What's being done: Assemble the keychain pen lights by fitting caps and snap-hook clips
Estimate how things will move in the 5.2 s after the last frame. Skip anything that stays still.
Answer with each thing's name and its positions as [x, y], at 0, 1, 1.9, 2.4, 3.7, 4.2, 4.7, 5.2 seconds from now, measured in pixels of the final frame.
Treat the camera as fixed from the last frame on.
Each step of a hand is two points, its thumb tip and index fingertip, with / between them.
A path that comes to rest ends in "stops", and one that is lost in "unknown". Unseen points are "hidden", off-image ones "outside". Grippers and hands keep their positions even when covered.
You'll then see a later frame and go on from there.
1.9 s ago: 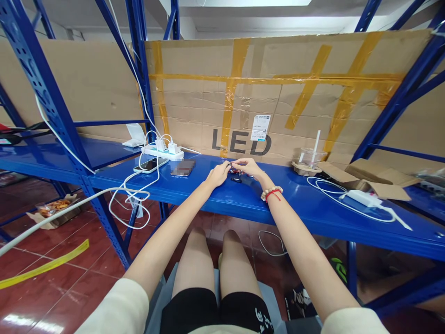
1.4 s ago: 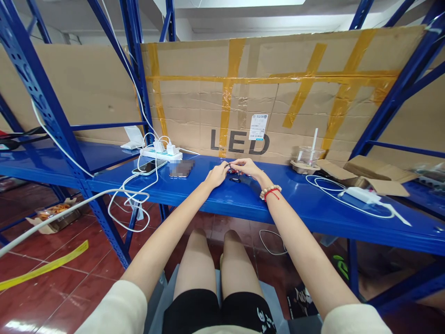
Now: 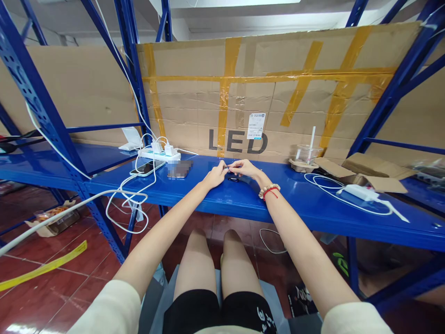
right hand: [227, 171]/[227, 169] [227, 171]/[228, 170] [227, 168]/[230, 170] [227, 166]/[230, 170] [229, 167]/[230, 167] [226, 171]/[229, 171] [221, 169]/[224, 168] [226, 162]/[224, 161]

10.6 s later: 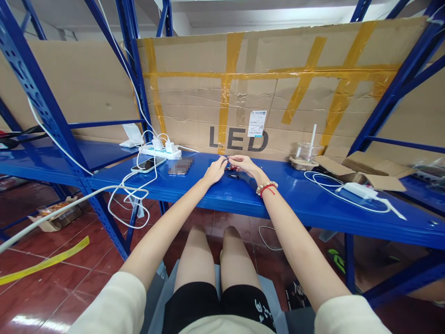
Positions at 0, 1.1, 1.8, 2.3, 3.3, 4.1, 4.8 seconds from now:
right hand: [227, 160]/[226, 159] [226, 166]/[228, 167] [224, 162]/[231, 168] [228, 161]/[227, 162] stops

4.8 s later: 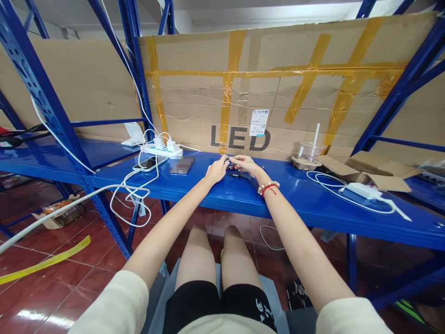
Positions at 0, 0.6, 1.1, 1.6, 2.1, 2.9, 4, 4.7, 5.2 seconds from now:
left hand: [229, 162]/[230, 160] [229, 164]/[231, 165] [228, 161]/[230, 161] [229, 163]/[229, 166] [229, 165]/[229, 166] [228, 164]/[230, 164] [228, 161]/[230, 163] [229, 162]/[231, 164] [230, 165]/[231, 170]

